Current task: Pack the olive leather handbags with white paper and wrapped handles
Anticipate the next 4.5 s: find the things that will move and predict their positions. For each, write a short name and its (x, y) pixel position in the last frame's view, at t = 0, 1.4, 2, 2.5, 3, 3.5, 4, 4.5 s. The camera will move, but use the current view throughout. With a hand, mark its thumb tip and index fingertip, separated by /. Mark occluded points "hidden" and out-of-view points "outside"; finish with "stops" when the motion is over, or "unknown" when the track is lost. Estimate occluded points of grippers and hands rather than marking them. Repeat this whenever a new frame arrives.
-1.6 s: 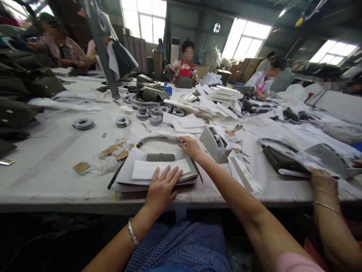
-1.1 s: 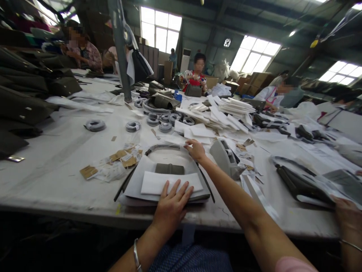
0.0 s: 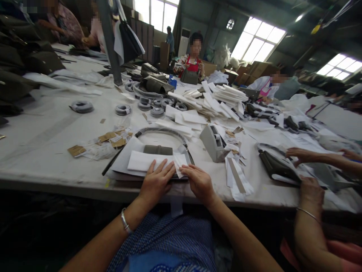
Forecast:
white paper strip: (180, 165) (179, 163) (180, 163) (181, 164) (182, 186) (184, 176) (180, 170) (180, 169)
left hand: (170, 180)/(178, 167) (171, 181)/(180, 167) (176, 178)/(180, 167) (175, 177)/(181, 166) (175, 179)/(181, 169) (172, 181)/(181, 174) stops
right hand: (189, 174)/(179, 171) (181, 177)/(179, 166) (183, 179)/(182, 168) (184, 199)/(175, 195) (190, 208)/(178, 206) (190, 184)/(181, 183) (180, 171)/(180, 172) (179, 167)/(182, 169)

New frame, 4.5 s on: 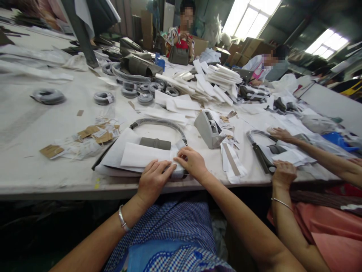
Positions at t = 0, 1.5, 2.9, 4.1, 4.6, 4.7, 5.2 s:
piece of clear tape: hidden (218, 125) (188, 170) (175, 163) (174, 154) (175, 149) (174, 157)
right hand: (176, 158)/(179, 160) (222, 121)/(221, 124) (197, 168)/(200, 167) (174, 160)/(175, 154) (173, 142)/(175, 138) (172, 136)/(173, 133) (170, 154)/(172, 146)

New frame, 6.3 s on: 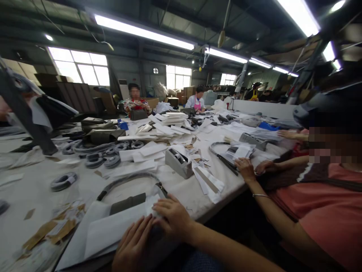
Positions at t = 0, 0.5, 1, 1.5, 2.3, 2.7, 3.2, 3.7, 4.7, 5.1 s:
olive leather handbag with white padding: (120, 225) (133, 212) (135, 209) (128, 205) (136, 205) (138, 203) (138, 204) (136, 205) (129, 202) (126, 205)
white paper strip: (153, 208) (160, 197) (159, 193) (149, 183) (157, 184) (158, 184) (158, 185) (158, 185) (144, 178) (147, 185)
white paper strip: hidden hidden hidden hidden hidden hidden (211, 184) (208, 184) (160, 250) (140, 255)
left hand: (145, 235)/(154, 219) (126, 240)/(134, 217) (124, 242)/(127, 222) (118, 247)/(114, 225) (124, 242)/(124, 223) (125, 243)/(126, 223) (125, 245)/(128, 224) (125, 242)/(128, 223) (116, 244)/(107, 228) (114, 248)/(113, 229)
right hand: (153, 224)/(149, 207) (172, 209)/(165, 199) (157, 226)/(159, 218) (133, 242)/(132, 224) (203, 183)/(201, 176) (208, 183)/(204, 173) (203, 177)/(198, 168) (203, 175)/(201, 177) (144, 233)/(142, 214) (143, 210)/(140, 210)

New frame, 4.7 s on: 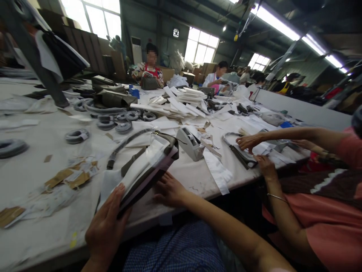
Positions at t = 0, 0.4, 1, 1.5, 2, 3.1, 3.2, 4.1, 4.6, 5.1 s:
olive leather handbag with white padding: (143, 170) (140, 173) (145, 197) (149, 201) (156, 198) (156, 198) (156, 198) (156, 198) (163, 197) (164, 183)
white paper strip: (160, 151) (162, 159) (180, 187) hidden hidden (185, 189) (185, 189) (185, 189) (188, 189) (187, 177)
white paper strip: (165, 215) (148, 216) (147, 166) (144, 173) (137, 172) (145, 201) (145, 200) (144, 209) (145, 211) (145, 201)
left hand: (127, 203)/(121, 188) (126, 205)/(127, 191) (143, 218)/(157, 204) (149, 224)/(161, 209) (149, 226)/(162, 208) (143, 224)/(146, 209) (143, 224)/(148, 208) (142, 227)/(152, 212) (144, 225)/(152, 211) (141, 206)/(151, 193)
right hand: (151, 199)/(151, 183) (152, 179)/(149, 179) (153, 164)/(151, 161) (136, 160)/(140, 161) (132, 159)/(138, 160) (156, 227)/(142, 232) (155, 236)/(143, 239) (148, 200)/(141, 197) (158, 237)/(148, 223) (162, 216)/(151, 212)

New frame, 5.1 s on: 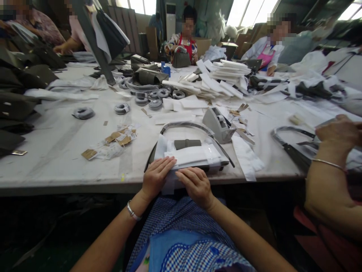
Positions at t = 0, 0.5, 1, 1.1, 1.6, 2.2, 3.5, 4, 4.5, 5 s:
white paper strip: (171, 165) (169, 163) (168, 163) (168, 163) (168, 167) (170, 183) (171, 157) stops
piece of clear tape: hidden hidden hidden hidden hidden hidden hidden hidden (223, 120) (240, 133)
right hand: (184, 181)/(175, 174) (176, 179)/(171, 179) (176, 179)/(170, 178) (178, 183)/(170, 182) (170, 188)/(167, 189) (177, 191)/(170, 196) (174, 157)/(176, 158) (226, 115)/(228, 115) (224, 113)/(222, 116) (241, 138)/(241, 143)

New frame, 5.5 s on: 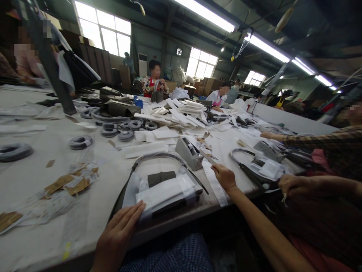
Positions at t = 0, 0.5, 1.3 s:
white paper strip: (144, 199) (142, 201) (140, 207)
piece of clear tape: (208, 159) (161, 199) (143, 208)
right hand: (213, 168)/(211, 169) (179, 198)/(181, 198) (145, 206)/(147, 200)

